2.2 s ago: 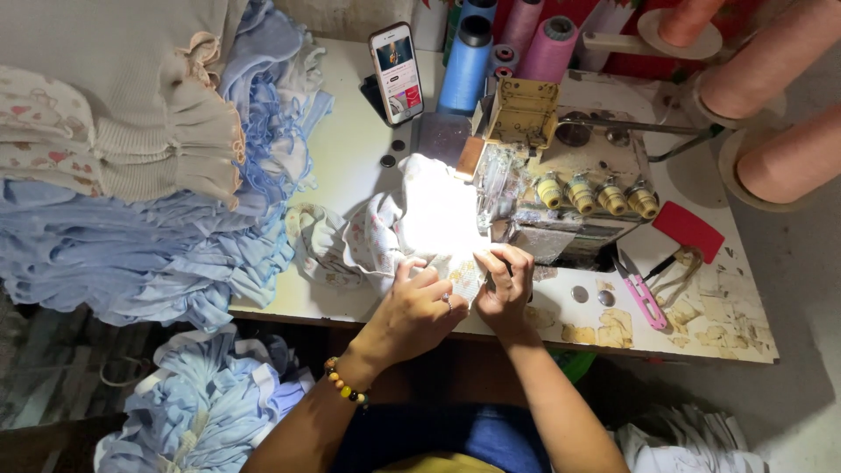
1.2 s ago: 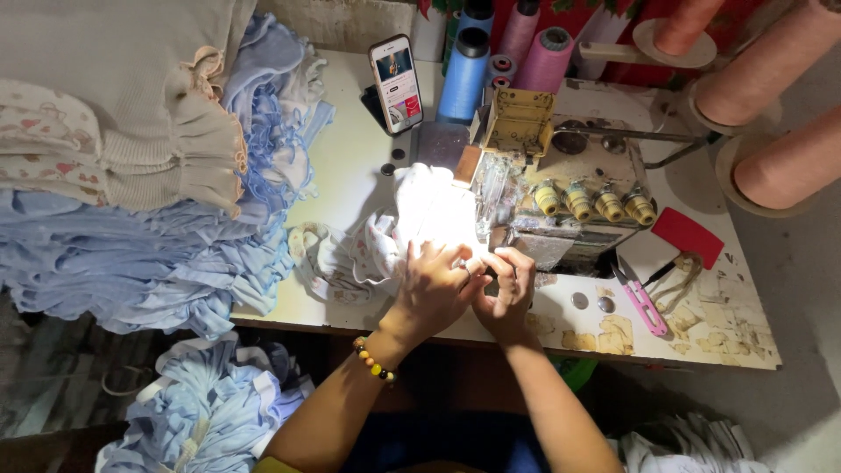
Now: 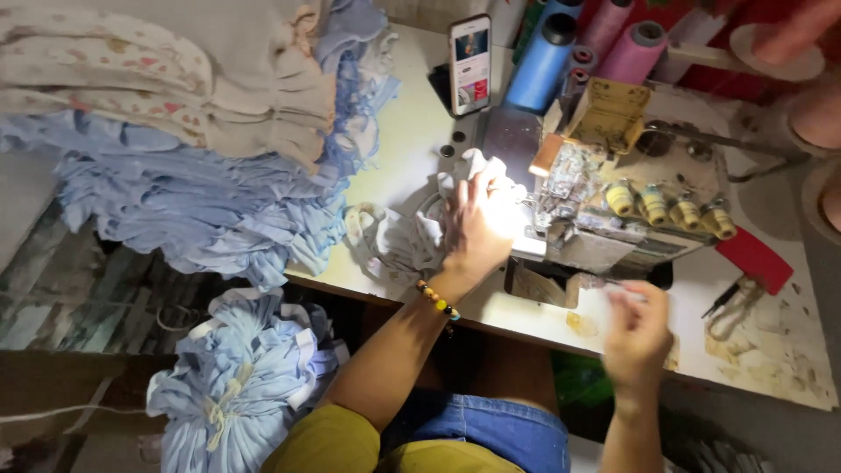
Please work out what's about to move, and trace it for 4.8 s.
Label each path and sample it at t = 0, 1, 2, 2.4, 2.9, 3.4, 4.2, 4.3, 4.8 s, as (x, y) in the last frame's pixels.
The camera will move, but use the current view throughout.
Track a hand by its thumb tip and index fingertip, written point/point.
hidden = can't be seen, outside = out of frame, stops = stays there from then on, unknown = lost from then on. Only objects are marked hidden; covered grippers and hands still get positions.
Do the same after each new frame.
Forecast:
white patterned garment: (427, 226) (426, 230) (431, 230) (432, 230) (474, 267) (459, 233) (409, 178) (428, 205) (408, 244)
pink thread snips: (626, 297) (544, 228) (546, 283) (546, 281) (710, 322) (715, 332) stops
left hand: (505, 216)/(490, 163) (496, 217)/(489, 187) (508, 251)/(496, 244) (510, 250)/(498, 246) (446, 244)/(451, 236) (395, 170)/(394, 170) (361, 120)/(349, 84) (349, 133)/(345, 98) (425, 240)/(405, 204)
right hand: (615, 302)/(630, 291) (549, 244)/(556, 224) (526, 283)/(549, 262) (529, 281)/(548, 264) (696, 318)/(722, 316) (569, 289)/(573, 268) (449, 208)/(454, 211) (488, 194)/(492, 200) (435, 261)/(453, 234)

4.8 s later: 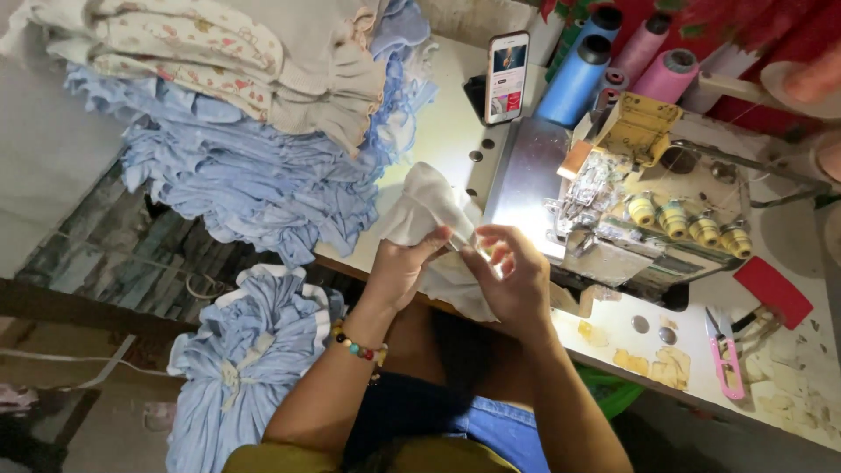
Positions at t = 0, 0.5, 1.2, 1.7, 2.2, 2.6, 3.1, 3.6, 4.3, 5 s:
white patterned garment: (436, 234) (440, 244) (439, 247) (480, 264) (493, 264) (498, 268) (501, 264) (508, 261) (512, 258) (508, 252)
left hand: (452, 232)/(436, 198) (446, 249)/(426, 224) (392, 243)/(414, 218) (524, 243)/(506, 206) (543, 222)/(544, 209) (559, 220)/(562, 207) (562, 203)/(560, 196) (565, 194)/(562, 187) (552, 207)/(571, 190) (550, 209)/(564, 185)
right hand: (461, 250)/(480, 228) (460, 277)/(460, 275) (479, 260)/(481, 262) (524, 260)/(526, 269) (552, 251)/(563, 255) (562, 256)/(571, 252) (569, 253)/(579, 248) (570, 254)/(573, 250) (743, 266)/(745, 254) (757, 209)/(745, 237)

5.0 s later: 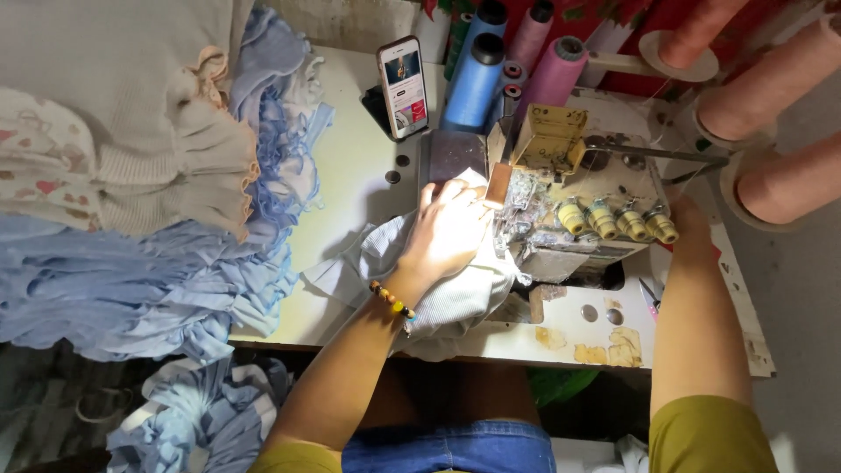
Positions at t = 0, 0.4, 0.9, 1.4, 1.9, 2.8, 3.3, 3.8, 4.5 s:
pink thread snips: (652, 302) (652, 302) (652, 302) (652, 302) (652, 302) (579, 313) (511, 249) (511, 250) hidden
left hand: (479, 228)/(486, 199) (475, 245)/(484, 200) (493, 211)/(479, 204) (459, 227)/(458, 170) (466, 220)/(475, 195) (484, 226)/(484, 205) (488, 227)/(480, 217) (486, 226)/(482, 209) (475, 213)/(473, 173)
right hand: (661, 178)/(655, 204) (775, 186)/(769, 168) (491, 105)/(501, 105) (483, 129)/(492, 123) (770, 167)/(773, 185) (559, 307)/(582, 293) (502, 262)/(522, 248) (503, 261)/(521, 246) (685, 268)/(699, 268)

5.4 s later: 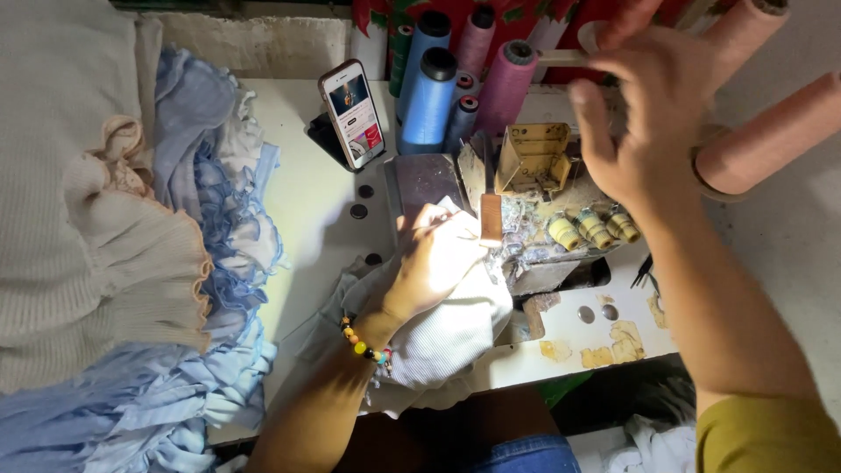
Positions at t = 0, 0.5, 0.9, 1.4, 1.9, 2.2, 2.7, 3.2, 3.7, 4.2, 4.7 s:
white patterned garment: (440, 318) (439, 312) (439, 316) (456, 344) (471, 357) (459, 346) (445, 293) (427, 301) (413, 295) (414, 291) (410, 278)
left hand: (481, 256)/(470, 228) (475, 242)/(465, 252) (461, 276)/(461, 264) (489, 301)/(473, 297) (529, 322)/(532, 309) (489, 376)/(494, 305) (444, 300)/(484, 244) (517, 319)/(519, 308) (499, 313)/(501, 296) (495, 295)/(496, 293) (502, 292)/(492, 269)
right hand: (576, 85)/(594, 64) (455, 136)/(457, 139) unknown

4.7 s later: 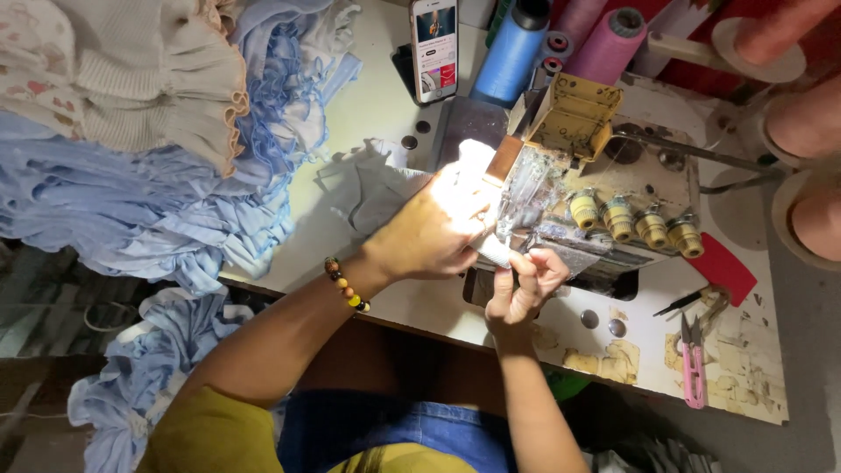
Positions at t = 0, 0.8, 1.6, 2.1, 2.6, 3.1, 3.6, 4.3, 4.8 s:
white patterned garment: (414, 197) (411, 211) (408, 212) (415, 233) (403, 241) (433, 243) (435, 257) (437, 244) (437, 235)
left hand: (489, 237)/(489, 214) (489, 254)/(489, 230) (501, 237)/(485, 227) (454, 293)/(456, 293) (446, 296)/(452, 288) (426, 292)/(433, 217) (407, 271)/(436, 265) (447, 299)/(441, 278) (473, 299)/(467, 299)
right hand: (508, 262)/(509, 257) (480, 283)/(476, 281) (491, 261)/(496, 253) (478, 265)/(483, 258) (491, 268)/(483, 261) (489, 269)/(491, 261) (488, 263)/(494, 260) (486, 264)/(492, 258) (493, 266)/(514, 249)

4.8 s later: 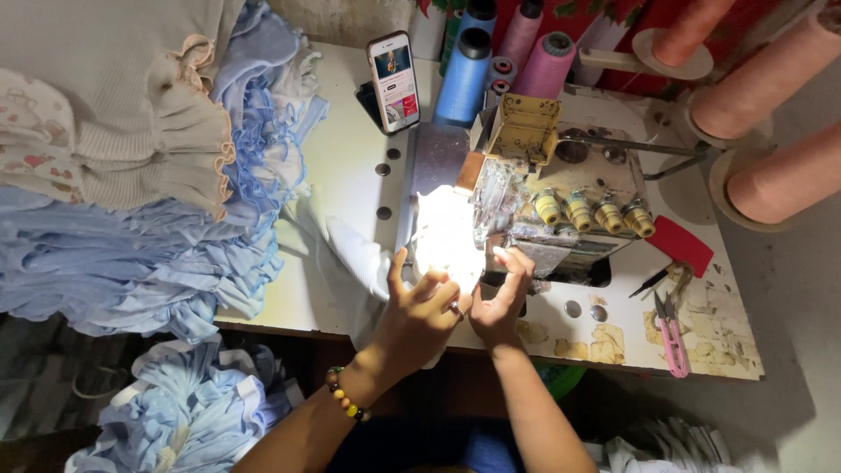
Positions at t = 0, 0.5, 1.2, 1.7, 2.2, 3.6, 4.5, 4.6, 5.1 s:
white patterned garment: (423, 250) (413, 245) (407, 254) (407, 264) (411, 272) (395, 273) (373, 285) (372, 286) (372, 292)
pink thread snips: (671, 336) (671, 336) (705, 329) (486, 256) (481, 233) (454, 313) (427, 311) (423, 318) (442, 323)
left hand: (465, 303)/(459, 304) (461, 274)/(470, 277) (461, 228)/(458, 190) (439, 230)/(430, 211) (432, 230)/(424, 213) (420, 311)/(409, 287) (391, 338)/(354, 303) (413, 343)/(374, 299) (323, 306)/(340, 291)
right hand: (478, 271)/(495, 252) (587, 308)/(615, 302) (720, 345)/(708, 340) (479, 271)/(504, 263) (479, 254)/(499, 256) (433, 314)/(437, 290) (408, 305)/(409, 294) (403, 310)/(405, 297) (422, 304)/(426, 301)

